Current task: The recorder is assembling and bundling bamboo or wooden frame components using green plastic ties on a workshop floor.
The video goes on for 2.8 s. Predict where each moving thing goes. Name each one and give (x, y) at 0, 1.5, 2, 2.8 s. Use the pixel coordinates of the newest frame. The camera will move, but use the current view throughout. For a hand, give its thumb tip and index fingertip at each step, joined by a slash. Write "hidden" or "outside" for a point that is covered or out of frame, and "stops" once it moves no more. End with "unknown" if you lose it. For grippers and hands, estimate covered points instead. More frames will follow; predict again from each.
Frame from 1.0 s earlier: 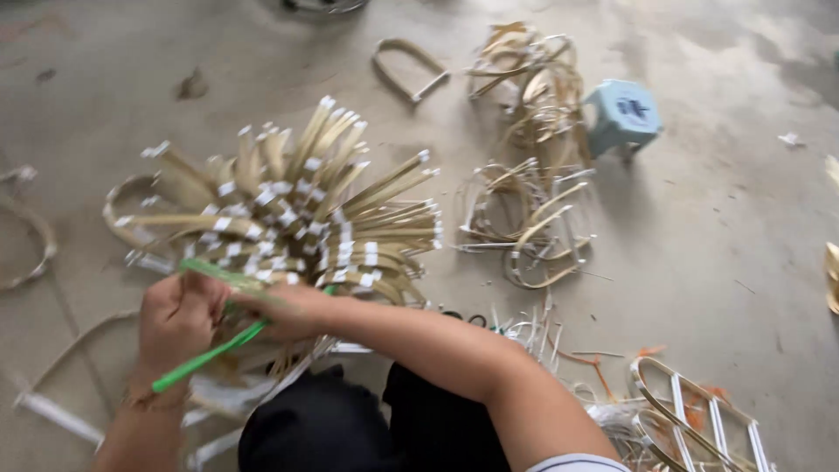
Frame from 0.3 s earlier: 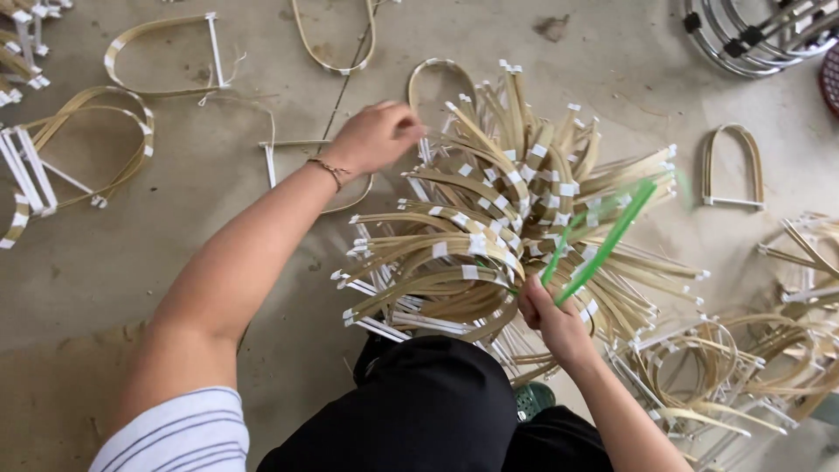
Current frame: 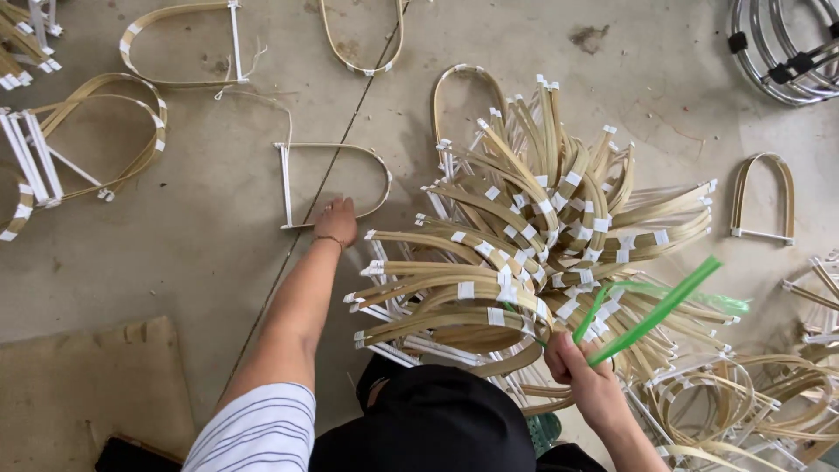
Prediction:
large bundle of bamboo frames: (531, 249) (528, 229) (534, 213) (604, 259)
green plastic tie: (629, 321) (589, 309) (624, 269) (595, 257)
U-shaped bamboo frame with white crossbar: (334, 186) (311, 152) (290, 118) (392, 201)
U-shaped bamboo frame with white crossbar: (469, 115) (396, 140) (357, 105) (404, 213)
left hand: (349, 216)/(349, 201) (375, 147)/(358, 138) (327, 113)/(314, 99) (412, 267)/(427, 236)
right hand: (566, 331)/(564, 367) (558, 325)/(559, 362) (576, 291)/(566, 317) (566, 272)/(535, 275)

